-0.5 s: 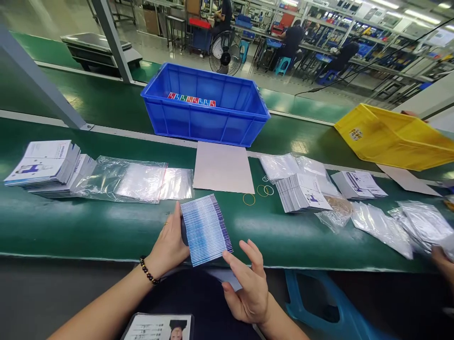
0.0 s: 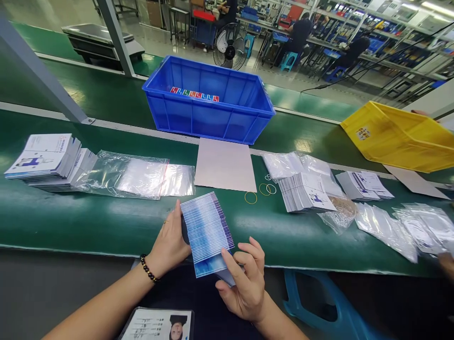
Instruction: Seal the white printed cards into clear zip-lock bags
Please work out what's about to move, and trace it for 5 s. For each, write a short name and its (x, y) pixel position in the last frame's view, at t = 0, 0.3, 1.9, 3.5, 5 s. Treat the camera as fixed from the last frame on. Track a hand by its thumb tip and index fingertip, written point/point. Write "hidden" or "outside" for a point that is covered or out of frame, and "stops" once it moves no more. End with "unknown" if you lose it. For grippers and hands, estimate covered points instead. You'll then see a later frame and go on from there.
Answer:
right hand: (223, 283)/(222, 252) (225, 283)/(223, 258) (223, 279)/(222, 256) (211, 272)/(218, 237) (205, 268)/(215, 235)

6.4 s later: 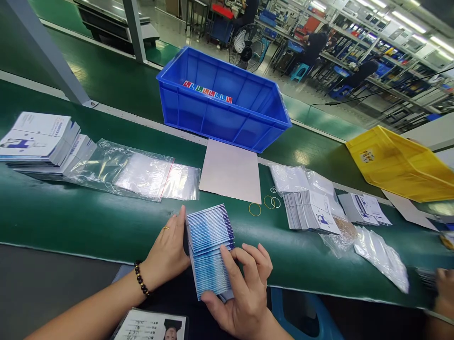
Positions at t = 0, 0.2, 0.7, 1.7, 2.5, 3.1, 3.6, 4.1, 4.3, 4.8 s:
right hand: (206, 292)/(221, 247) (208, 291)/(222, 251) (209, 287)/(222, 251) (209, 287)/(223, 245) (208, 286)/(224, 238) (204, 283)/(224, 228) (204, 280)/(223, 232) (202, 281)/(223, 226) (199, 281)/(222, 223) (200, 277)/(222, 230)

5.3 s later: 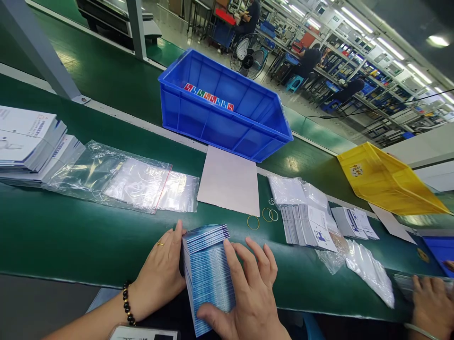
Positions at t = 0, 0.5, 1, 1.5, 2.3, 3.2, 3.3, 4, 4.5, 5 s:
stack of folded printed cards with blue edges: (209, 278) (208, 277) (209, 277) (208, 277) (212, 272) (210, 260) (209, 261) (209, 264) stops
left hand: (194, 259)/(180, 222) (193, 258)/(181, 221) (193, 259)/(180, 222) (191, 257)/(181, 222) (193, 258)/(188, 225) (191, 265)/(182, 227) (191, 265)/(182, 228) (191, 264)/(185, 236) stops
right hand: (197, 312)/(224, 242) (196, 310)/(223, 246) (197, 307)/(221, 246) (194, 305)/(219, 239) (215, 299)/(240, 240) outside/(262, 312) outside/(258, 313) outside/(239, 299) outside/(236, 302) outside/(237, 284)

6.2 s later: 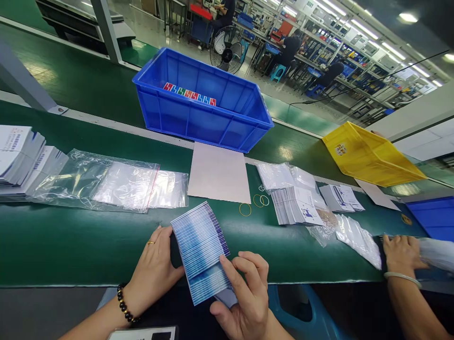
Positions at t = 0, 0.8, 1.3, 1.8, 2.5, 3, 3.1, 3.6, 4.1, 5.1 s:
right hand: (217, 308)/(222, 256) (215, 306)/(221, 268) (211, 306)/(220, 252) (211, 305)/(220, 263) (209, 301)/(220, 253) (206, 300)/(218, 251) (207, 299)/(219, 253) (203, 299)/(217, 255) (202, 299)/(217, 244) (202, 296)/(215, 248)

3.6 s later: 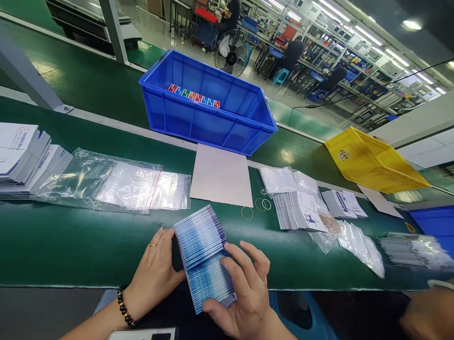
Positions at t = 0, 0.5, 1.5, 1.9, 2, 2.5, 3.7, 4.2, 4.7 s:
right hand: (206, 305)/(220, 260) (205, 305)/(220, 249) (205, 303)/(218, 253) (200, 301)/(218, 240) (200, 302)/(218, 242) (201, 300)/(216, 248) (196, 297)/(215, 242) (195, 295)/(214, 229) (196, 293)/(215, 237)

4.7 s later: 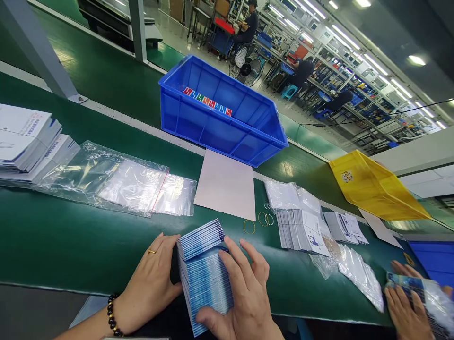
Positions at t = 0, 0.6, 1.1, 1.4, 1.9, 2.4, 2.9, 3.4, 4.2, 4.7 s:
stack of folded printed cards with blue edges: (206, 276) (205, 277) (205, 277) (205, 278) (204, 278) (204, 277) (204, 278) (204, 278) (208, 275) (207, 263)
left hand: (182, 268)/(182, 239) (181, 269)/(179, 235) (178, 269)/(177, 231) (179, 268)/(177, 230) (179, 269)/(176, 230) (178, 268)/(177, 229) (177, 268)/(177, 230) (176, 268)/(177, 230) (180, 268)/(185, 241) (206, 301)/(203, 245)
right hand: (197, 316)/(220, 253) (194, 312)/(221, 241) (195, 310)/(220, 248) (196, 310)/(220, 249) (192, 306)/(219, 239) (193, 306)/(218, 243) (192, 306)/(218, 233) (191, 307)/(216, 239) (221, 273)/(224, 228) (227, 305)/(225, 227)

